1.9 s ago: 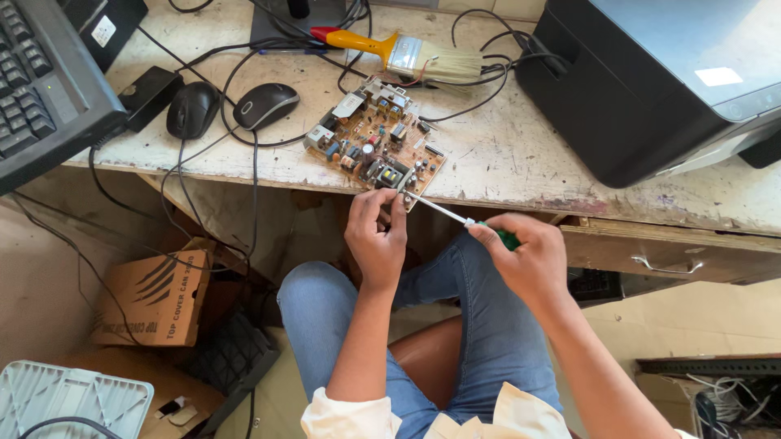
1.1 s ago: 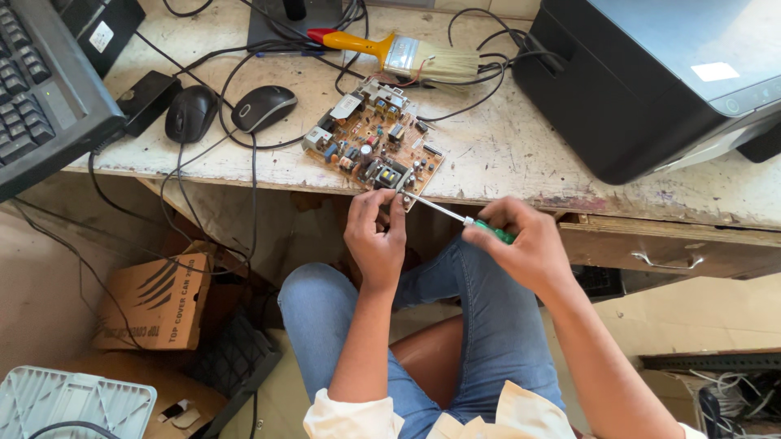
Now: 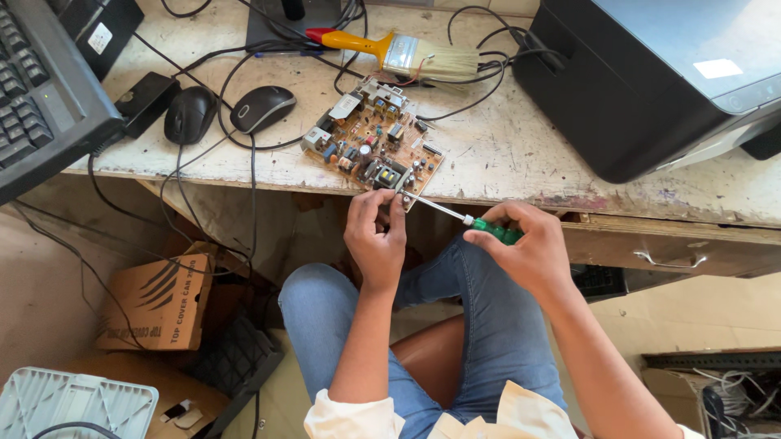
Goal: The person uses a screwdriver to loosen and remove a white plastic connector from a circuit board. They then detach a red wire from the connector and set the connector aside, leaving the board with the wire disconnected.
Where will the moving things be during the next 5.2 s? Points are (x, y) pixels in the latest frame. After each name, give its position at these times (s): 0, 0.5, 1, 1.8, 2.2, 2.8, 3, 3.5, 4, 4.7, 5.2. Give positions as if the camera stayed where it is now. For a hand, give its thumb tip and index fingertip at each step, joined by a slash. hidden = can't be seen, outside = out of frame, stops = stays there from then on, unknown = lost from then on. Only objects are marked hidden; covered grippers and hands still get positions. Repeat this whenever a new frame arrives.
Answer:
brown circuit board with red wire: (373, 140) (373, 140) (373, 141) (372, 144) (371, 140) (365, 139) (365, 141) (368, 141) (363, 142) (342, 163) (387, 164)
green-handled screwdriver: (463, 217) (462, 219) (463, 217) (455, 225) (513, 137) (485, 106) (485, 107) (486, 109) stops
left hand: (398, 197)/(392, 194) (399, 197)/(392, 194) (397, 198)/(391, 195) (393, 199)/(388, 197) (388, 200)/(374, 200) (378, 198)/(382, 216) (386, 201)/(391, 211) (395, 204)/(395, 209) (386, 208)/(384, 213) (362, 204)/(349, 194) (355, 210)/(360, 202)
right hand: (467, 233)/(486, 220) (468, 236)/(478, 214) (469, 226)/(483, 216) (463, 236)/(460, 229) (491, 161)/(510, 174) (478, 127)/(487, 149) stops

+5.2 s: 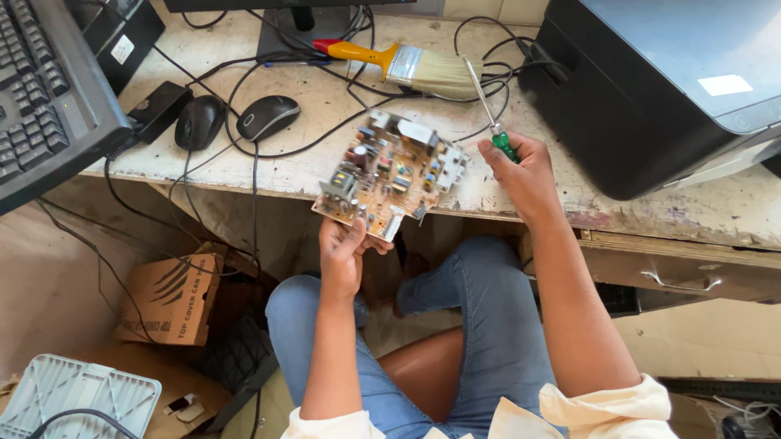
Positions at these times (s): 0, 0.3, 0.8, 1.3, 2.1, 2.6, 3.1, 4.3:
brown circuit board with red wire: (390, 173) (379, 172) (381, 171) (380, 167) (377, 168) (381, 167) (375, 168) (388, 173)
green-handled screwdriver: (493, 124) (496, 125) (457, 139) (459, 143) (418, 181) (431, 237) (444, 235) (444, 228)
left hand: (357, 218)/(363, 209) (347, 213)/(354, 203) (329, 206)/(347, 219) (321, 203)/(343, 224) (375, 223)/(371, 213) (374, 222)/(368, 214) (375, 228)/(369, 222) (374, 231)/(369, 228)
right hand: (481, 143)/(490, 163) (470, 157)/(492, 168) (446, 186)/(461, 174) (451, 170)/(462, 170) (383, 220)/(423, 227) (441, 254)/(450, 233) (455, 251)/(461, 229) (459, 240)/(461, 216)

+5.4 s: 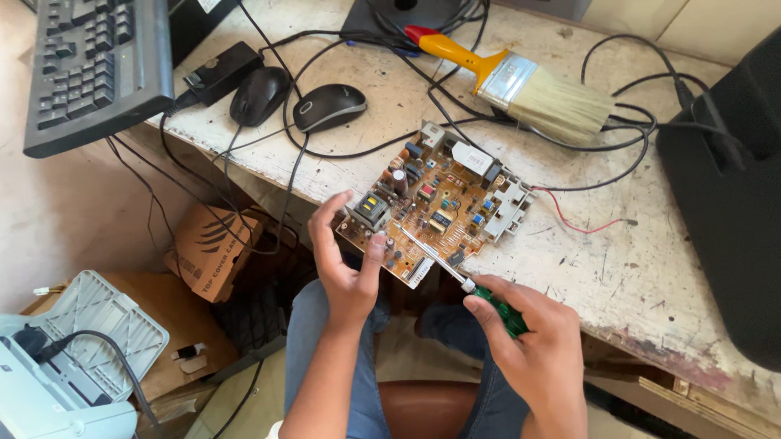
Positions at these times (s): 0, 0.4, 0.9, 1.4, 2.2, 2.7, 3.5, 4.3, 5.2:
green-handled screwdriver: (465, 282) (460, 283) (456, 282) (454, 280) (451, 277) (449, 280) (448, 280) (450, 273) (451, 266)
right hand: (471, 299)/(481, 277) (465, 299)/(475, 280) (459, 299)/(469, 278) (453, 300)/(477, 284) (453, 292)/(475, 280) (453, 291)/(473, 289) (447, 294)/(478, 286) (448, 289)/(475, 278) (455, 285)/(481, 274)

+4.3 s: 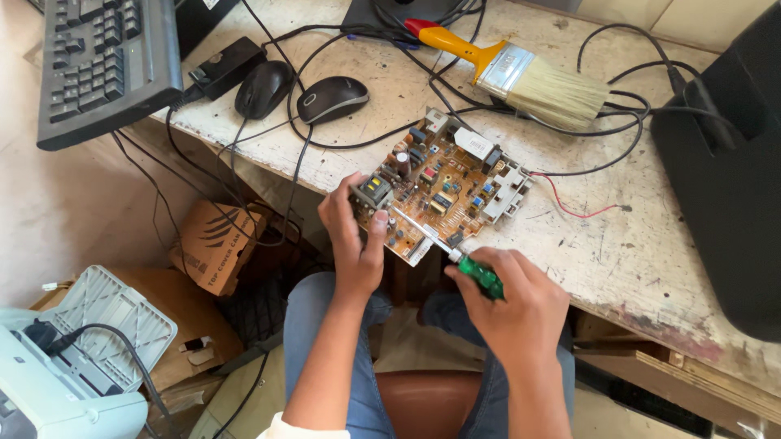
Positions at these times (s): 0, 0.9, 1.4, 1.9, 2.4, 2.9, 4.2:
right hand: (449, 268)/(475, 256) (456, 264)/(481, 252) (456, 264)/(480, 252) (463, 256)/(484, 241) (478, 264)/(496, 251) (479, 269)/(506, 253) (454, 259)/(479, 250)

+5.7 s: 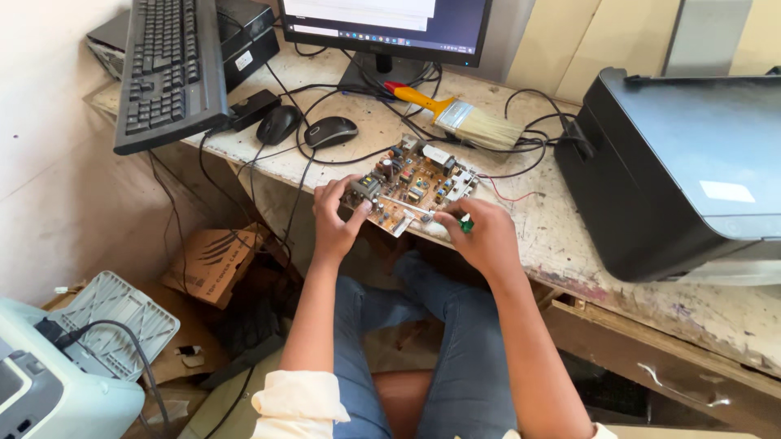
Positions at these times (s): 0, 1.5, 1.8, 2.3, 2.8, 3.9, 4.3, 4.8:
brown circuit board with red wire: (410, 185) (408, 188) (407, 186) (410, 185) (407, 184) (397, 191) (401, 199) (410, 192)
green-handled screwdriver: (428, 213) (423, 217) (422, 214) (423, 215) (419, 218) (515, 164) (508, 164) (492, 168)
left hand: (368, 205)/(361, 179) (366, 205)/(360, 180) (365, 205)/(360, 180) (366, 204)/(361, 178) (364, 203)/(357, 178) (357, 182)/(348, 163) (377, 167)/(388, 141) (449, 259)/(414, 203)
right hand: (434, 222)/(449, 211) (428, 227)/(442, 215) (426, 225)/(442, 215) (426, 224)/(438, 212) (428, 231)/(423, 213) (499, 174)/(505, 186) (492, 173)/(502, 185) (480, 184)/(494, 191)

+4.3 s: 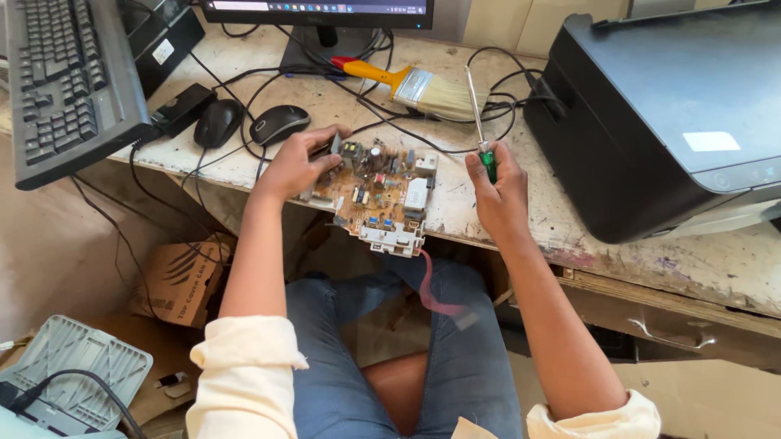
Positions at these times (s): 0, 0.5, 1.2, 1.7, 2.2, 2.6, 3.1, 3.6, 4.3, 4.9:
brown circuit board with red wire: (372, 193) (381, 189) (373, 191) (364, 183) (361, 179) (360, 181) (364, 185) (357, 179) (354, 180) (335, 162)
green-handled screwdriver: (482, 143) (465, 149) (457, 155) (461, 155) (455, 154) (450, 157) (456, 154) (461, 172) (503, 192) (503, 192)
left hand: (340, 162)/(348, 131) (434, 254)/(387, 199) (364, 257)/(368, 215) (342, 243)/(341, 195) (334, 249)/(317, 194) (340, 238)/(323, 201) (368, 255)/(314, 211) (339, 247)/(307, 202) (342, 223)/(322, 196) (354, 128)/(319, 93)
right hand: (466, 154)/(478, 164) (454, 167)/(470, 172) (449, 172)/(463, 169) (449, 169)/(466, 173) (446, 169)/(461, 172) (444, 174)/(460, 174) (454, 164)/(463, 165) (465, 182)/(473, 172) (378, 237)/(364, 215) (405, 150)/(405, 132)

